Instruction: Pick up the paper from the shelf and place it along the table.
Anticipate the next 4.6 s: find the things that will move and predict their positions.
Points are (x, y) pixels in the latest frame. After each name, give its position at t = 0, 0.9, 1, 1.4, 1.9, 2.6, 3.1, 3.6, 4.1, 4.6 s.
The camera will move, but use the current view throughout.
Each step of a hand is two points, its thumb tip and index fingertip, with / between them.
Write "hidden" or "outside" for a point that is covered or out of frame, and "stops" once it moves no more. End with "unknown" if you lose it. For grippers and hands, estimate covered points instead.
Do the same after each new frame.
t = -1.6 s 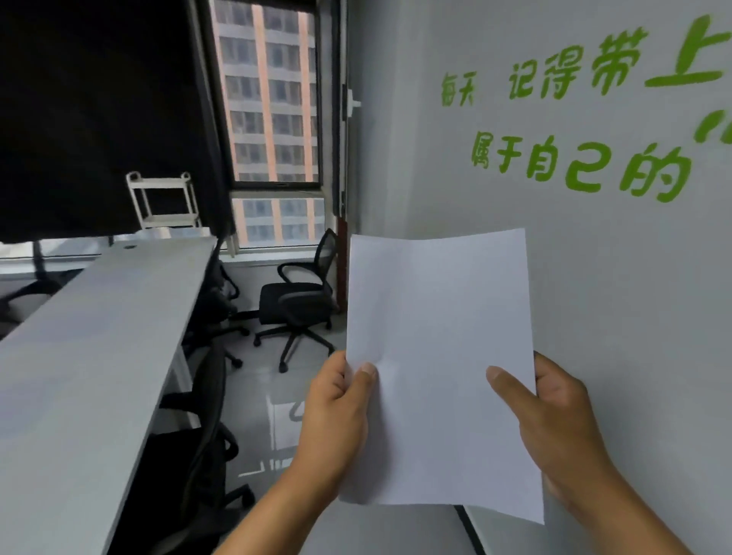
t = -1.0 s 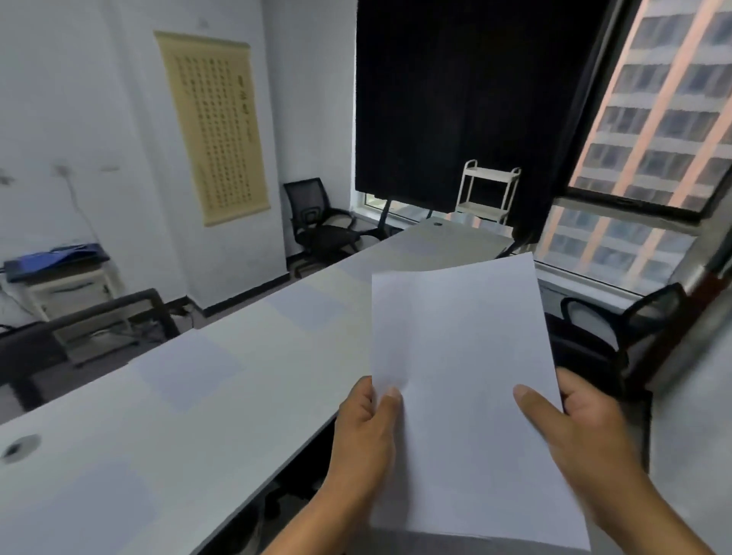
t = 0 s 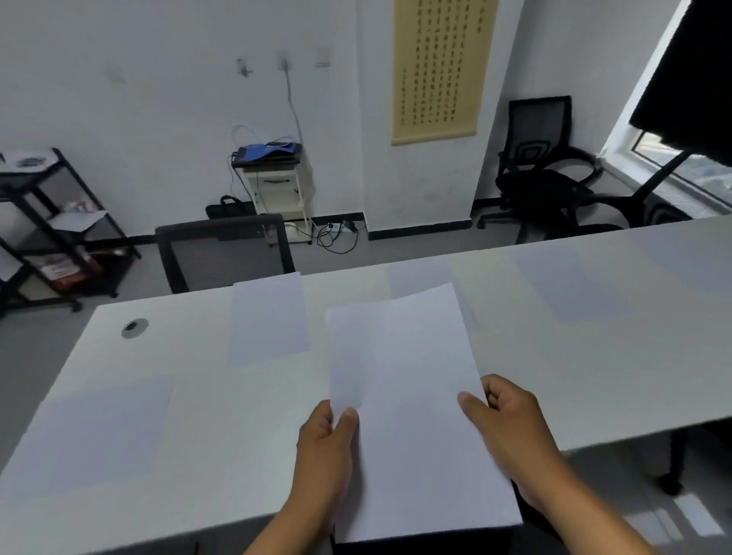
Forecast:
stack of white paper: (409, 409) (392, 447) (388, 450) (338, 470) (331, 472) (353, 481) (424, 449) (521, 435) (661, 427) outside
white paper sheet: hidden hidden hidden (401, 444) (422, 432) (383, 415) stops
left hand: (348, 414)/(363, 415) (331, 454)/(351, 448) (325, 459)/(345, 456) (299, 473)/(318, 469) (273, 486)/(287, 473) (294, 488)/(309, 474) (362, 450)/(384, 455) (450, 426)/(467, 447) (589, 411)/(590, 433) (680, 407)/(696, 431)
right hand: (461, 395)/(482, 418) (436, 431)/(436, 432) (431, 432)/(434, 436) (442, 427)/(452, 437) (452, 412)/(454, 418) (454, 409)/(464, 412) (466, 427)/(493, 443) (579, 426)/(630, 446) outside outside

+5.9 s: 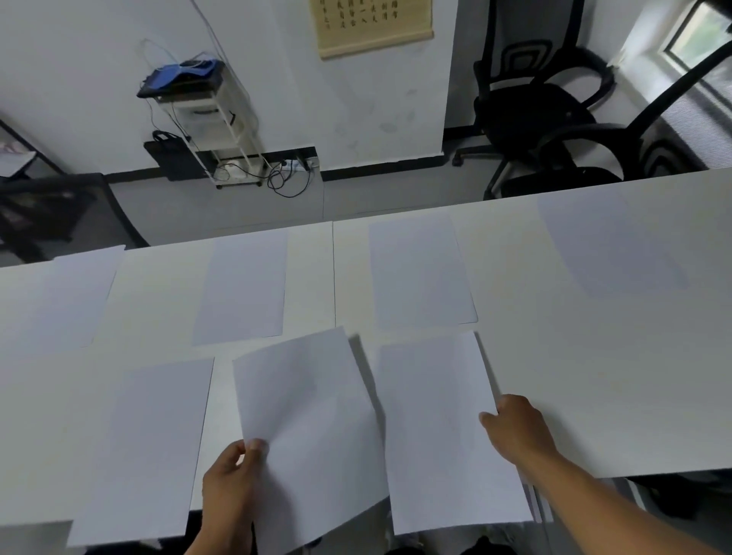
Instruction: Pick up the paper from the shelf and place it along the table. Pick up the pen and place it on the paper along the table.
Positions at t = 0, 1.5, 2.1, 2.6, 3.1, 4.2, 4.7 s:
stack of white paper: (309, 433) (405, 393) (599, 395) (694, 390) (695, 379) (686, 379) (726, 371)
white paper sheet: (446, 429) (434, 394) stops
left hand: (265, 442)/(274, 454) (346, 389)/(353, 402) (510, 389)/(515, 406) (593, 388)/(593, 403) (598, 380)/(594, 394) (572, 364)/(562, 383) (423, 366)/(412, 381)
right hand: (489, 413)/(498, 419) (494, 386)/(503, 413) (632, 403)/(656, 426) (725, 395)/outside (715, 385)/outside (725, 375)/outside (524, 324)/(539, 322)

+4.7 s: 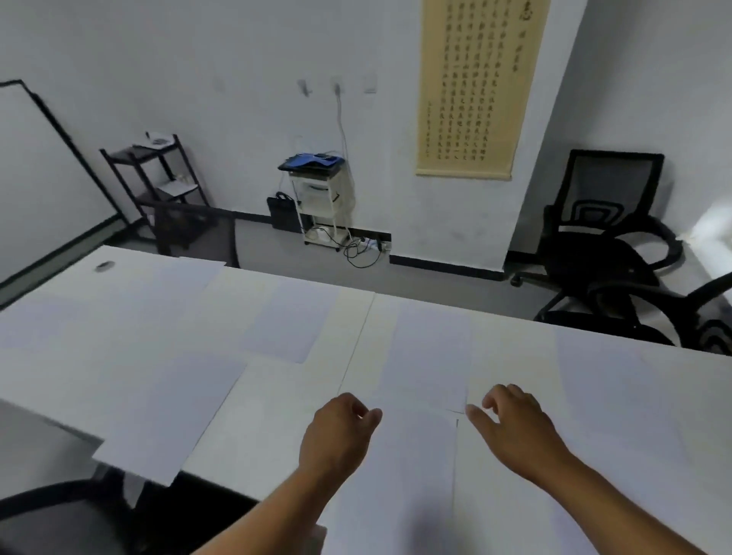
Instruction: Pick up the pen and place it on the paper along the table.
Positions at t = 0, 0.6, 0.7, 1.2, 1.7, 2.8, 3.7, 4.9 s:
left hand: (377, 406)/(367, 417) outside unknown
right hand: (469, 407)/(485, 412) outside outside unknown

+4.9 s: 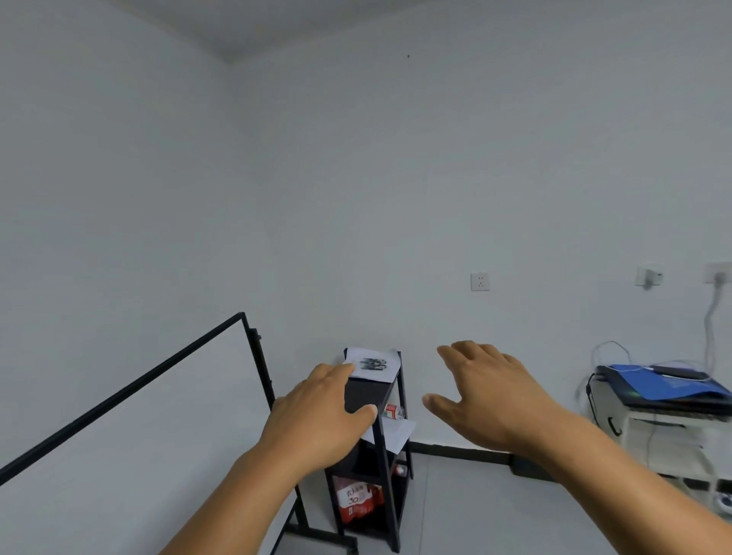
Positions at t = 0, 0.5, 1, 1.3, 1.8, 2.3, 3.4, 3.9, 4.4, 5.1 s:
bunch of pens: (373, 364) (373, 364) (373, 364) (373, 364) (373, 364) (373, 364) (367, 363) (368, 362) (367, 362) (360, 345)
left hand: (375, 398)/(353, 354) (383, 318)/(373, 300) (389, 293)/(376, 282) (393, 292)/(376, 286) (375, 309)/(360, 307) (370, 341)/(356, 344) (373, 373)/(354, 373) (373, 375)/(353, 374) (372, 377)/(353, 374) (367, 360)/(349, 359)
right hand: (424, 390)/(439, 345) (407, 317)/(417, 299) (412, 293)/(417, 284) (409, 289)/(409, 283) (385, 302)/(384, 300) (376, 336)/(377, 336) (370, 367)/(369, 358) (370, 365)/(369, 360) (369, 362)/(370, 359) (364, 347)/(363, 345)

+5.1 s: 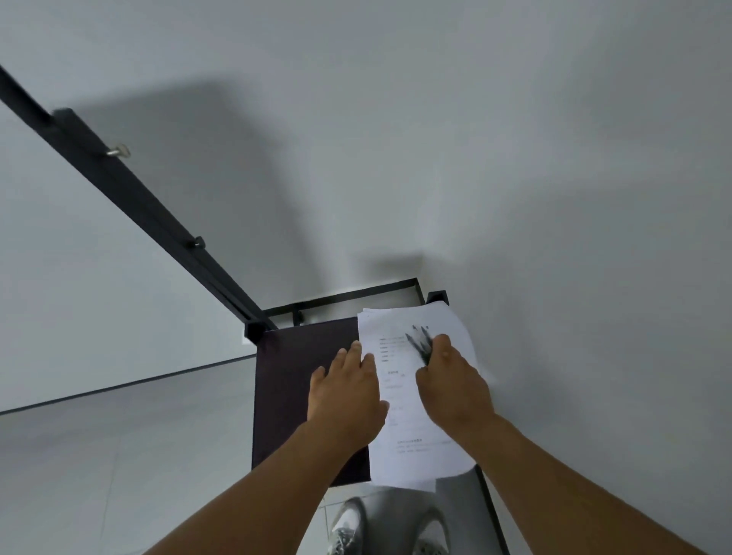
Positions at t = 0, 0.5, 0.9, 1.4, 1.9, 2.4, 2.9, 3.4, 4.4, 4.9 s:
bunch of pens: (426, 349) (343, 295) outside hidden hidden hidden hidden hidden hidden hidden
left hand: (384, 398)/(368, 346) (290, 353)/(253, 301) outside unknown
right hand: (424, 363)/(431, 356) (333, 308)/(350, 308) outside unknown

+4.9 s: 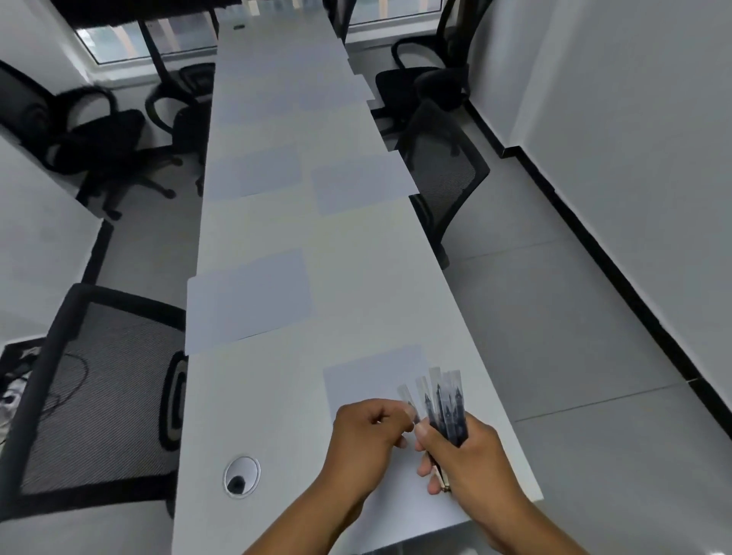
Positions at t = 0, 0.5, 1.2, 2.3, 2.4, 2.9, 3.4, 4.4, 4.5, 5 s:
bunch of pens: (443, 421) (475, 425) (466, 433) (396, 398) (374, 406) (105, 524) hidden outside outside outside
clear-capped pen: hidden (408, 438) (387, 441) (383, 487) hidden hidden hidden hidden hidden hidden
left hand: (403, 412)/(419, 424) (394, 413)/(395, 440) (381, 419)/(371, 437) (277, 461)/(268, 495) (251, 472)/(236, 523) outside unknown
right hand: (421, 423)/(420, 428) (455, 422)/(457, 432) (444, 433)/(449, 447) (365, 419)/(379, 439) (340, 430)/(358, 451) outside unknown

